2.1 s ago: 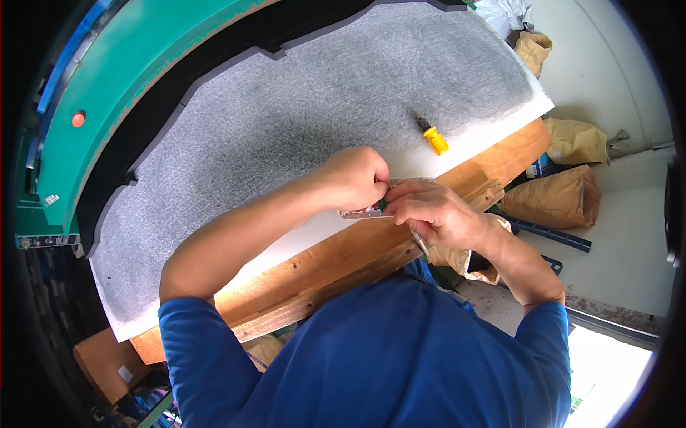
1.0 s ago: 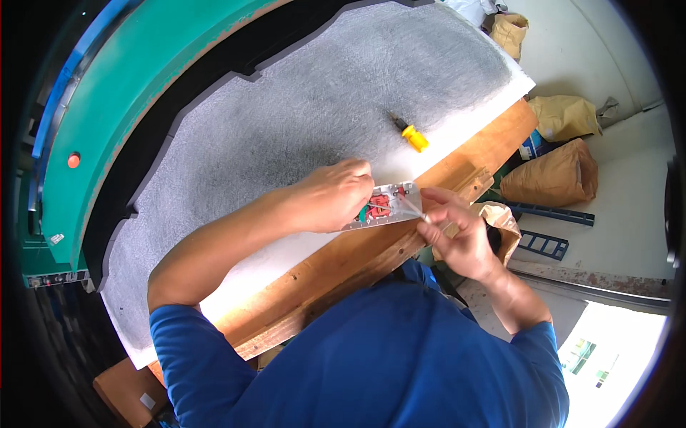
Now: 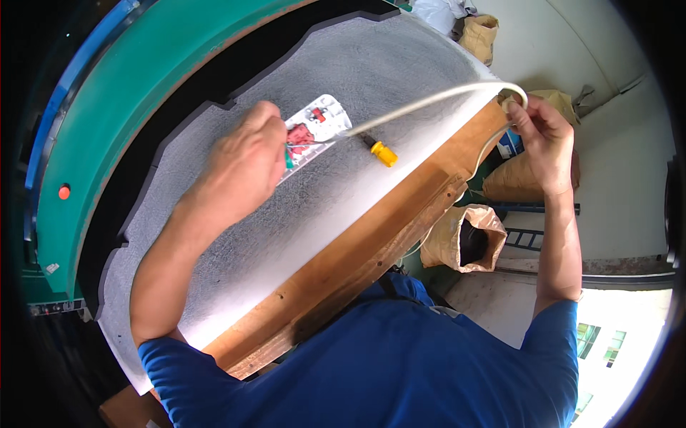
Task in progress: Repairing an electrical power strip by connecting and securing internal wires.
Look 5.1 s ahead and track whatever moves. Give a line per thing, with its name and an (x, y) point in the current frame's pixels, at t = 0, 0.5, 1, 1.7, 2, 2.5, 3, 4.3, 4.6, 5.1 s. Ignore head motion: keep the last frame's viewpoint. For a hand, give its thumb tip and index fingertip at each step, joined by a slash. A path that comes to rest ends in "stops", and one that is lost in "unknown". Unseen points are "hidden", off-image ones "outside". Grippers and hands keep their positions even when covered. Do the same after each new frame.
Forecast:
open white power strip with cord: (297, 142) (222, 222) (261, 217) (265, 219) (263, 221) (263, 213) stops
yellow-handled screwdriver: (381, 151) (381, 151) (377, 146) (273, 204) (271, 208) (261, 202) (256, 206) (270, 207) (272, 219) (274, 218)
left hand: (273, 147)/(273, 142) (212, 230)/(211, 225) (249, 225)/(247, 219) (256, 215)/(255, 218) (252, 215)/(256, 216) (250, 217)/(255, 207) stops
right hand: (511, 109)/(508, 104) (314, 257)/(312, 254) (362, 145)/(363, 127) (269, 216)/(263, 208) (268, 215)/(264, 210) (272, 210)/(265, 206) (274, 210)/(264, 207) (275, 216)/(268, 205) (278, 224)/(267, 210) (280, 222)/(267, 208)

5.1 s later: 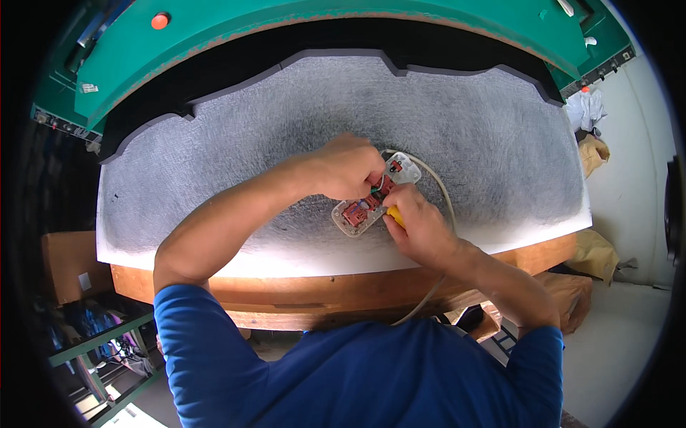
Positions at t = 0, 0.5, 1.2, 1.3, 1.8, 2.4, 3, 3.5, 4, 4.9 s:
open white power strip with cord: (376, 195) (376, 195) (369, 203) (369, 203) (371, 204) (370, 206) (372, 210) (370, 212) (369, 214) (378, 219)
yellow-handled screwdriver: (394, 214) (465, 197) (482, 196) stops
left hand: (361, 187)/(366, 185) (358, 187)/(362, 182) (362, 193)/(364, 182) (363, 192)/(364, 182) (364, 195)/(365, 181) (363, 196)/(364, 181) (359, 207)/(358, 196) (360, 208)/(359, 198) (357, 210)/(363, 201) (365, 225)/(372, 205)
right hand: (390, 218)/(392, 200) (451, 204)/(460, 188) (381, 196)/(377, 184) (380, 196)/(376, 184) (381, 195)/(381, 186) (380, 196)/(378, 187) (381, 195)/(376, 188) (381, 199)/(377, 195) (388, 204)/(381, 201) (391, 207)/(383, 203)

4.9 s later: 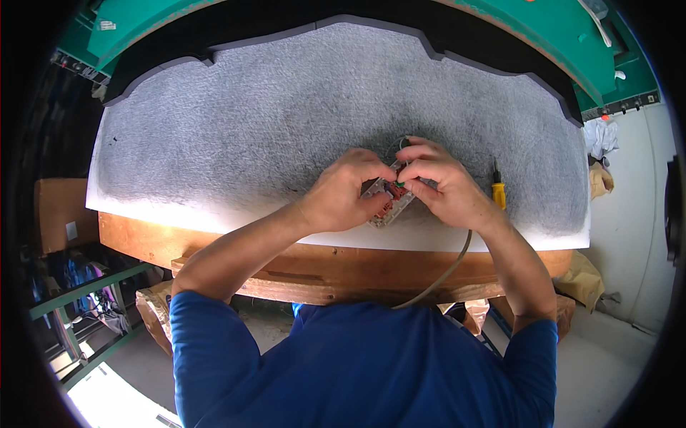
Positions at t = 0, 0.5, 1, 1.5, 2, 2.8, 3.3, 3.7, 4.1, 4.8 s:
yellow-handled screwdriver: (498, 190) (498, 190) (498, 191) (450, 210) (437, 205) (436, 205) (430, 203) (435, 207) (422, 206) (419, 210)
left hand: (380, 199)/(391, 179) (392, 180)/(391, 176) (396, 177)/(388, 177) (398, 172)/(386, 174) (395, 172)/(386, 173) (388, 183)/(393, 178) (387, 185)/(393, 174) (385, 189)/(392, 178) (375, 189)/(390, 177) (378, 184)/(388, 177)
right hand: (409, 185)/(403, 179) (418, 184)/(412, 175) (492, 192)/(501, 177) (446, 216)/(443, 193) (434, 210)/(430, 189) (431, 215)/(428, 192) (422, 210)/(426, 191) (432, 210)/(430, 194) (418, 212)/(422, 194) (415, 212)/(421, 196)

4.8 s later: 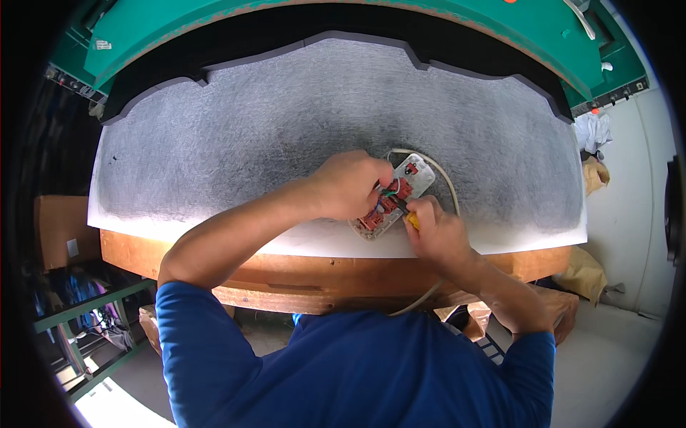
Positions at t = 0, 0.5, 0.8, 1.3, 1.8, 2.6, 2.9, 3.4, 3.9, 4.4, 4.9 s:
open white power strip with cord: (392, 197) (392, 197) (391, 198) (393, 200) (396, 189) (410, 203) (401, 192) (404, 199) (409, 201) (408, 206) (406, 208)
yellow-handled screwdriver: (412, 217) (415, 217) (413, 217) (429, 224) hidden hidden hidden (480, 214) stops
left hand: (370, 195)/(380, 187) (374, 194)/(383, 187) (378, 189)/(378, 188) (377, 191)/(375, 189) (380, 181)/(380, 179) (403, 189)/(405, 178) (398, 176)/(401, 163) (391, 184)/(393, 176) (393, 194)/(398, 185) (396, 197)/(401, 191) (397, 196)/(400, 190)
right hand: (408, 220)/(412, 204) (408, 217)/(416, 202) (411, 215)/(413, 204) (421, 227)/(426, 209) (443, 179)/(437, 162) (420, 183)/(416, 170) (409, 176)/(407, 167) (408, 189)/(407, 185) (412, 189)/(412, 185) (416, 199)/(413, 193) (409, 197)/(409, 191)

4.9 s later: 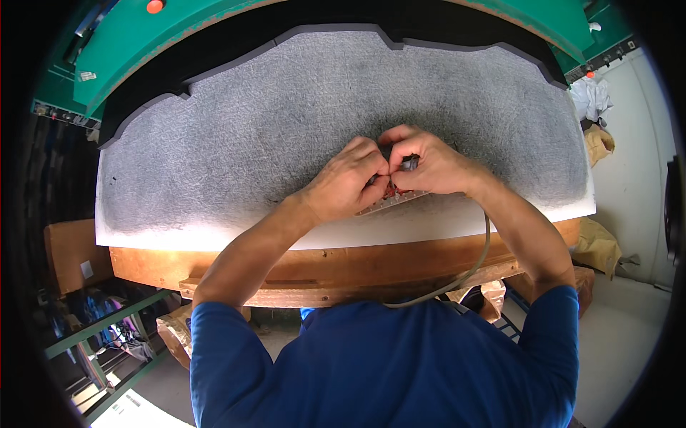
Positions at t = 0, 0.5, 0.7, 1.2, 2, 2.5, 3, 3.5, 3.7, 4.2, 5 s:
open white power strip with cord: (392, 193) (392, 189) (390, 186) (390, 185) (387, 176) (384, 167) stops
left hand: (381, 181)/(382, 175) (379, 196)/(383, 185) (378, 198)/(382, 185) (380, 202)/(381, 180) (367, 192)/(369, 165) (360, 178)/(365, 160) (396, 175)/(401, 158) (385, 160)/(392, 152) (381, 161)/(390, 155) stops
right hand: (395, 181)/(394, 174) (397, 181)/(395, 176) (393, 174)/(394, 173) (398, 173)/(395, 163) (429, 153)/(422, 142) (451, 175)/(445, 162) (443, 168)/(437, 156) (432, 142)/(429, 135) (428, 148)/(426, 145) (427, 152)/(426, 152) (435, 167)/(434, 163)

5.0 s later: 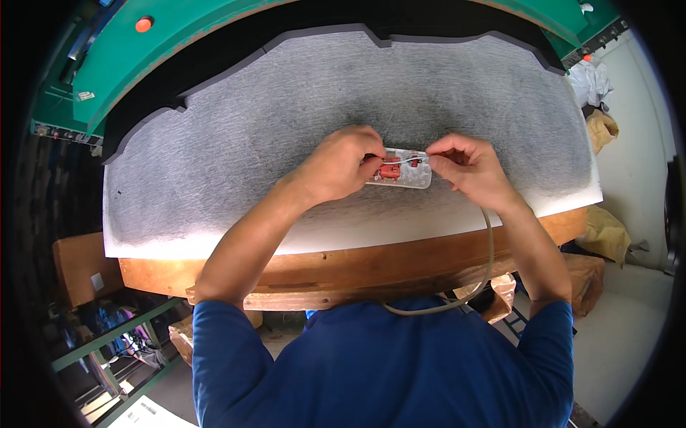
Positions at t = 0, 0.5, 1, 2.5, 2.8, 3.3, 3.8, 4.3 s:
right hand: (430, 163)/(430, 160) (418, 170)/(418, 169) (406, 144)/(406, 146) (420, 161)/(418, 159) (417, 161)/(416, 159) (419, 163)/(419, 163) (421, 174)/(416, 162) (428, 169)/(420, 158)

